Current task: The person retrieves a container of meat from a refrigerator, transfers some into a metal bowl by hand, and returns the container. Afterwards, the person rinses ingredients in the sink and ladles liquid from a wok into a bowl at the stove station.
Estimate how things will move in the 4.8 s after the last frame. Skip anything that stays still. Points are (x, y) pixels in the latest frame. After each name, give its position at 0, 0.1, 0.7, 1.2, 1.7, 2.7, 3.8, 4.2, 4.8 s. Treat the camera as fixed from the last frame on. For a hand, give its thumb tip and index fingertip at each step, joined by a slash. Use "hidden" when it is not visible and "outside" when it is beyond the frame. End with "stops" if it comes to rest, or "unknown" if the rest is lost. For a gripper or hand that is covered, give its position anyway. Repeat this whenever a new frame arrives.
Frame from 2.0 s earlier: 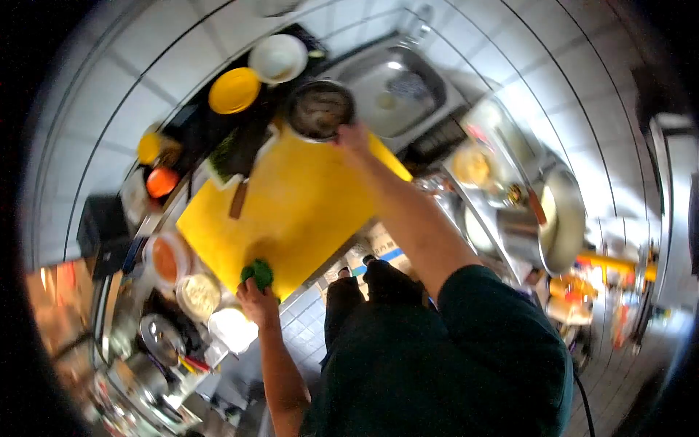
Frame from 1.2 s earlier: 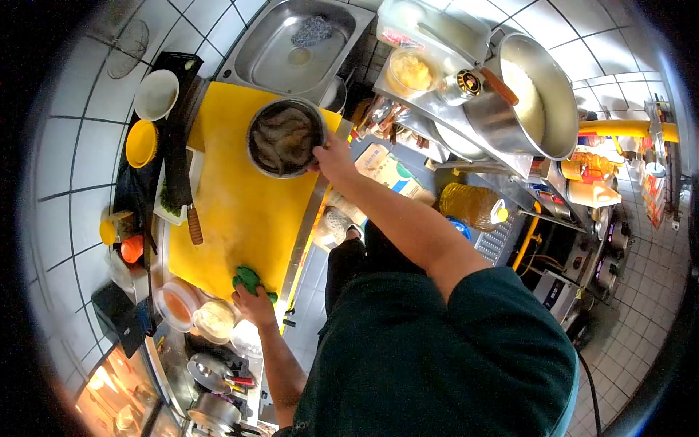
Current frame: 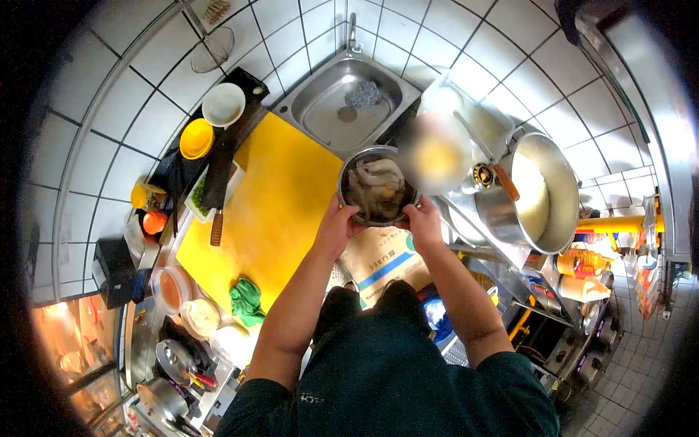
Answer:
metal bowl of raw shrimp: (379, 186) (368, 171) (314, 95) (327, 97) (306, 161) (303, 206) (304, 207) (333, 231) (425, 264)
white paper order ticket: hidden hidden hidden (97, 274) (97, 274) (91, 272) (139, 269) (256, 255) (247, 238)
left hand: (355, 207)/(351, 186) (347, 193)/(341, 173) (328, 126)/(317, 121) (320, 117)/(307, 113) (294, 184)/(278, 164) (94, 281)/(94, 284) (130, 289)/(125, 278) (247, 262)/(246, 256) (240, 243)/(242, 238)
right hand: (405, 206)/(405, 192) (395, 190)/(396, 177) (324, 114)/(324, 96) (317, 104)/(313, 90) (343, 144)/(344, 139) (332, 205)/(337, 194) (333, 212)/(335, 203) (361, 246)/(363, 230) (434, 282)/(437, 274)

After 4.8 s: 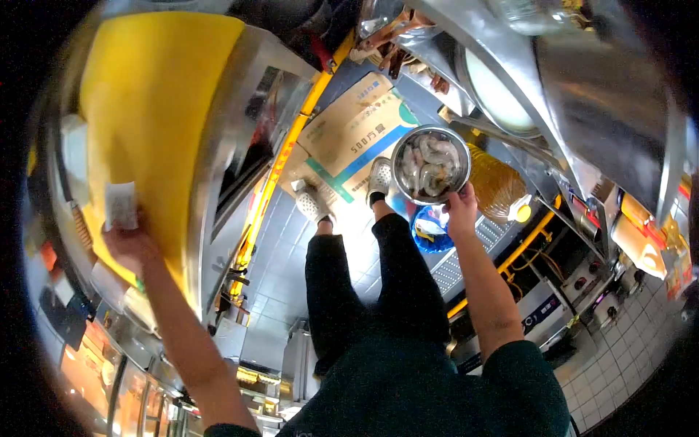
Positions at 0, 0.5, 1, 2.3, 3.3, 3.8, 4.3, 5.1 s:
metal bowl of raw shrimp: (430, 164) (399, 120) (412, 117) (429, 103) (438, 99) (391, 33) stops
white paper order ticket: (121, 205) hidden hidden hidden hidden hidden (154, 298) outside
left hand: (109, 224)/(114, 211) (94, 237)/(91, 225) (106, 219)/(97, 203) (312, 192)/(311, 186) (310, 193)/(310, 188) (145, 212)/(145, 201) (157, 322)/(155, 316) outside
right hand: (447, 193)/(452, 178) (437, 140)/(444, 137) (450, 143)/(455, 141) (454, 114)/(458, 113) (461, 100)/(457, 107) (424, 128)/(432, 129) (359, 299)/(366, 267) (293, 330)/(293, 310)

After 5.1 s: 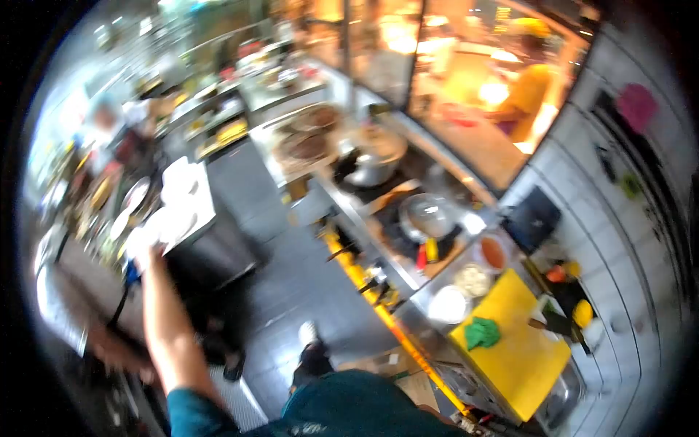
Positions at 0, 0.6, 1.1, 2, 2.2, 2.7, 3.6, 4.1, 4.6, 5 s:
green cloth: (482, 333) (482, 333) (482, 333) (482, 333) (482, 333) (482, 333) (482, 333) (482, 333) (477, 332) (436, 337)
white paper order ticket: (140, 240) (150, 187) hidden hidden hidden hidden hidden hidden hidden hidden
small white bowl: (593, 332) (593, 332) (593, 332) (593, 332) (593, 332) (593, 332) (596, 331) (539, 363) (531, 364) (531, 364)
left hand: (145, 233)/(146, 231) (148, 173)/(153, 176) (166, 174)/(173, 178) (260, 320)/(260, 322) (264, 315)/(262, 315) (277, 287)/(276, 286) (325, 348)/(328, 344) (336, 350)/(335, 347) (322, 346)/(321, 344) (309, 324)/(309, 317)
right hand: (412, 399)/(410, 394) (344, 395)/(343, 389) (336, 376)/(337, 379) (373, 317)/(370, 330) (364, 333)/(364, 340) (386, 381)/(388, 380) (587, 335)/(589, 333) (534, 371)/(536, 368) (493, 335)/(494, 336) (445, 332)/(440, 332)

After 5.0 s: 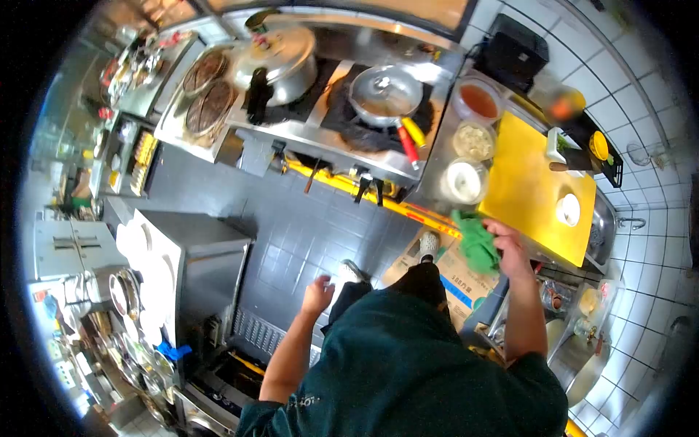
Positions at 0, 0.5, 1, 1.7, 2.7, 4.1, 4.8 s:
green cloth: (477, 243) (319, 282) (328, 239) (338, 163) (332, 232) (489, 389) (568, 346)
black wok: hidden (306, 156) (306, 156) (301, 154) (281, 198) (539, 331) (621, 270)
long metal ladle with wooden handle: (311, 178) (311, 178) (311, 178) (311, 178) (292, 226) (498, 322) (583, 278)
left hand: (334, 285)/(329, 276) (298, 292)/(299, 286) (336, 244)/(333, 235) (350, 282)/(348, 278) (291, 281)/(274, 269) (468, 337)/(485, 323) (549, 269)/(570, 260)
right hand: (489, 238)/(482, 239) (314, 254)/(317, 249) (327, 229)/(324, 232) (326, 168)/(325, 166) (316, 224)/(314, 227) (493, 382)/(493, 376) (581, 332)/(580, 322)

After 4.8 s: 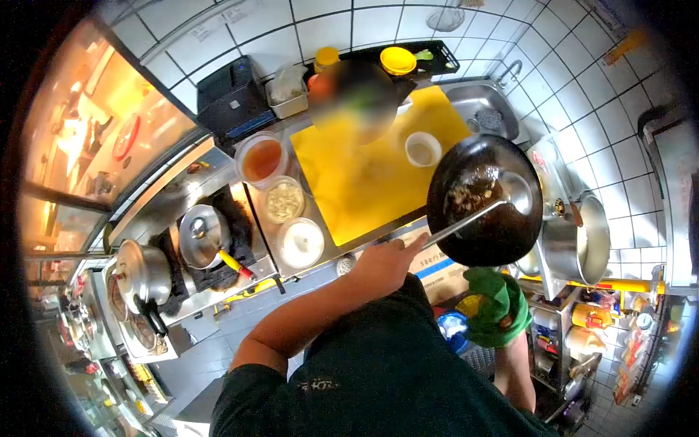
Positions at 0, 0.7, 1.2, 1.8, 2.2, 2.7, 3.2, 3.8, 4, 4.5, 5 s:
green cloth: (497, 307) (527, 222) (534, 206) (515, 191) (507, 187) (504, 186) stops
black wok: (484, 200) (466, 168) (527, 120) (536, 104) (530, 101) (527, 100) (521, 99) (517, 100) (517, 99) (511, 98) (520, 97)
long metal ladle with wooden handle: (467, 221) (478, 163) (471, 149) (414, 159) (401, 164) (408, 170) stops
left hand: (406, 266)/(424, 234) (447, 212)/(450, 183) (449, 220)/(452, 188) (395, 231)/(395, 198) (369, 224)/(381, 194) (381, 218)/(390, 193) stops
right hand: (491, 295)/(487, 281) (517, 207)/(512, 192) (531, 186)/(520, 182) (518, 164)/(514, 170) (512, 159)/(508, 163) (513, 160)/(505, 156) (507, 164)/(500, 159) (495, 168)/(488, 164) (496, 170)/(490, 166) (490, 170)/(484, 167) (501, 170)/(494, 168)

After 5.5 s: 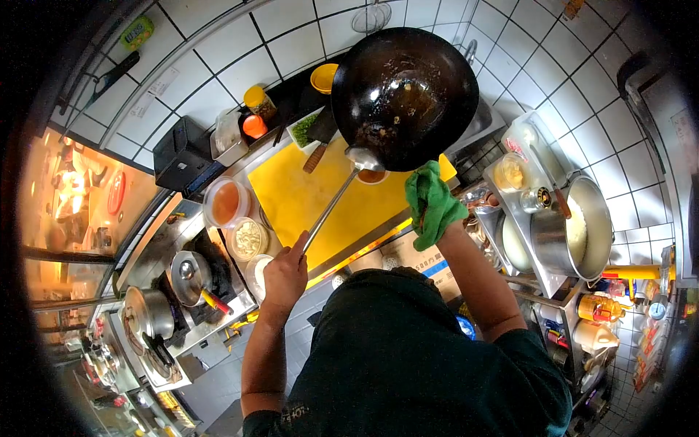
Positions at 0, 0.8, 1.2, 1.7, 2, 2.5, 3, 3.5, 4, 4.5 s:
right hand: (431, 185)/(421, 184) (428, 185)/(424, 179) (423, 188)/(422, 180) (418, 197)/(420, 184) (423, 198)/(422, 189) (418, 193)/(412, 179) (412, 202)/(414, 192) (430, 196)/(427, 184) (420, 197)/(416, 185) (424, 194)/(422, 186)

